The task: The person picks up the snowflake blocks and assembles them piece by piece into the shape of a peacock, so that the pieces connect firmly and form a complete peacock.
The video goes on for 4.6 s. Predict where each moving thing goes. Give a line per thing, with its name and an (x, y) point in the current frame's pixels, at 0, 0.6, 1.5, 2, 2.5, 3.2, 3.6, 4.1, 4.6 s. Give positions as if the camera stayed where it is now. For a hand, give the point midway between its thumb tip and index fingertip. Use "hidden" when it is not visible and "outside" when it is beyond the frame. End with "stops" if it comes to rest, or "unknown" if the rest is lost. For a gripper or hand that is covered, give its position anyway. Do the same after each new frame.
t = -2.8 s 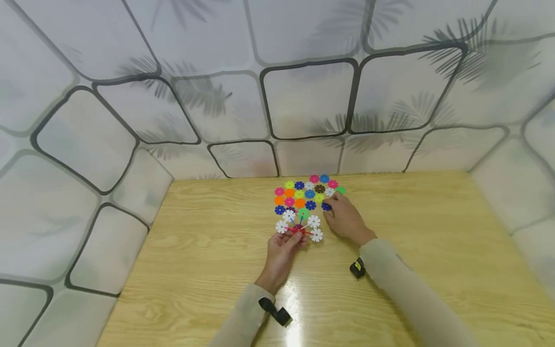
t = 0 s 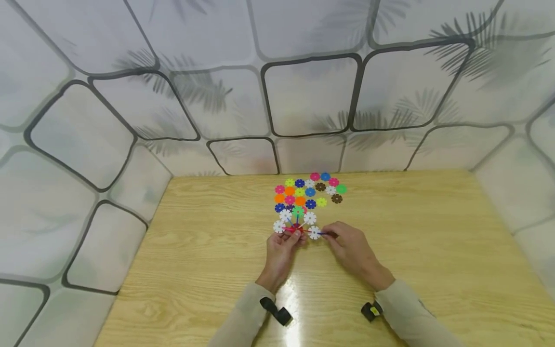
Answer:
brown snowflake block: (336, 199) (336, 199) (324, 217) (324, 228) stops
right hand: (322, 234) (337, 209) (328, 219) (328, 228) stops

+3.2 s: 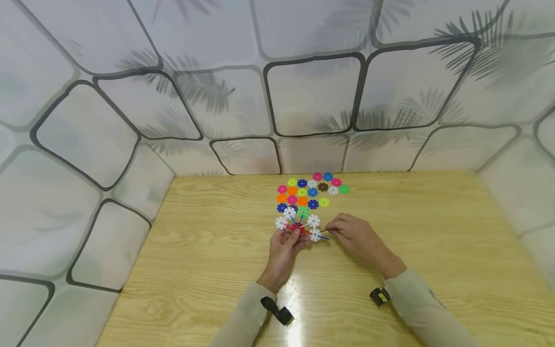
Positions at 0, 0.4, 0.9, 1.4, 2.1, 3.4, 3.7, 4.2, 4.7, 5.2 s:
yellow snowflake block: (323, 202) (323, 202) (323, 202) (323, 202) (323, 202) (325, 205) (327, 215) (326, 220) (325, 222) (328, 226)
right hand: (327, 230) (327, 230) (327, 228) (327, 229) (324, 230) (322, 208) (324, 215) (331, 221) (329, 224) (330, 227)

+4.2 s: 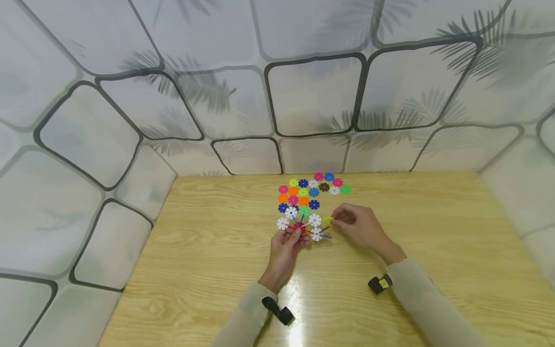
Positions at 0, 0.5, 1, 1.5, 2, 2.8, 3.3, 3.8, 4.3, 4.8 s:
yellow snowflake block: (327, 221) (326, 223) (329, 226) (329, 229) (328, 228) (330, 229) (329, 230) stops
green snowflake block: (345, 190) (345, 190) (345, 190) (345, 190) (345, 190) (344, 191) (347, 205) (335, 221) (328, 222) (327, 224)
right hand: (332, 221) (330, 224) (331, 227) (331, 230) (330, 229) (339, 192) (343, 206) (338, 220) (332, 223) (329, 225)

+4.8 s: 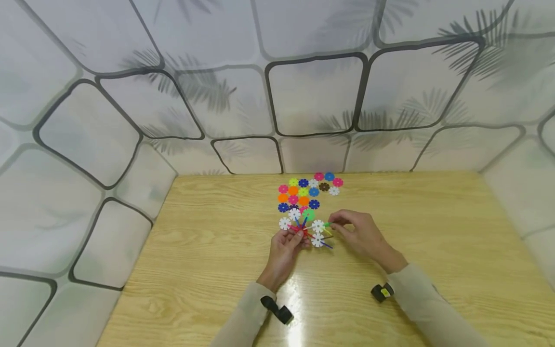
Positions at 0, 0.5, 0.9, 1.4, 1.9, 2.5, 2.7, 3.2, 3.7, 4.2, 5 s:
dark blue snowflake block: (327, 245) (327, 248) (330, 242) hidden hidden (327, 240) (325, 245) (322, 249) (321, 251) (319, 252) (322, 256)
yellow snowflake block: (327, 233) (327, 236) (329, 231) (328, 229) (328, 227) (328, 230) (327, 234) (326, 239) (325, 241) (323, 243) (329, 246)
green snowflake block: (327, 225) (326, 227) (329, 223) (328, 222) (328, 220) (328, 222) (331, 227) (330, 233) (329, 234) (328, 237) (333, 240)
white snowflake block: (334, 191) (334, 191) (334, 191) (334, 191) (334, 191) (333, 191) (332, 200) (333, 213) (328, 226) (326, 228) hidden
right hand: (329, 225) (328, 228) (330, 223) (321, 224) (318, 222) (331, 198) (333, 205) (333, 214) (330, 227) (328, 229) (306, 206)

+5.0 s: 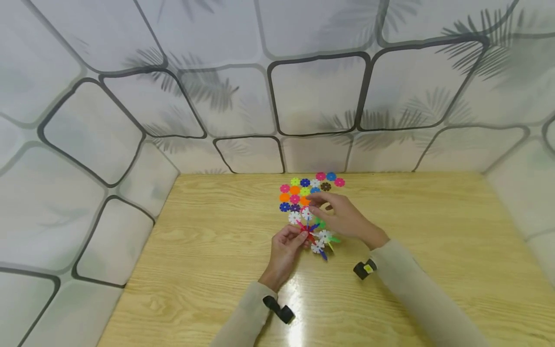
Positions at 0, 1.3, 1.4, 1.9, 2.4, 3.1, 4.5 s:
pink snowflake block: (340, 182) (337, 182) (337, 182) (335, 192) (330, 205) (329, 219) (329, 225)
right hand: (307, 205) (325, 180) (333, 182) (340, 192) (333, 205) (334, 222) (331, 224)

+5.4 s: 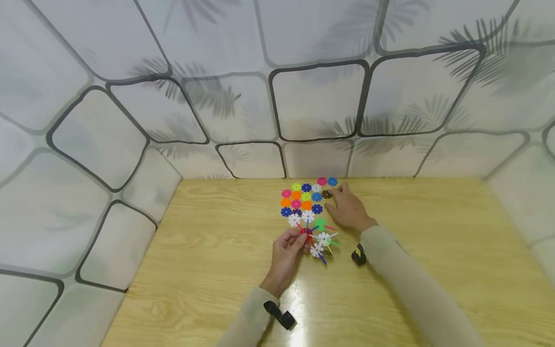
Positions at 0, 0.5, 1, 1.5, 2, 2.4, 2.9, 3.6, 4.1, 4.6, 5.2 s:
brown snowflake block: (327, 194) (326, 206) (327, 211) (329, 220) (329, 224) stops
light blue snowflake block: (333, 181) (333, 181) (333, 181) (333, 181) (333, 181) (333, 181) (333, 181) (331, 187) (330, 207) (328, 213) (326, 218)
right hand: (327, 199) (328, 207) (331, 211) (334, 220) (332, 225) (331, 228) (333, 206) (331, 194) (331, 206) (328, 212) (328, 216)

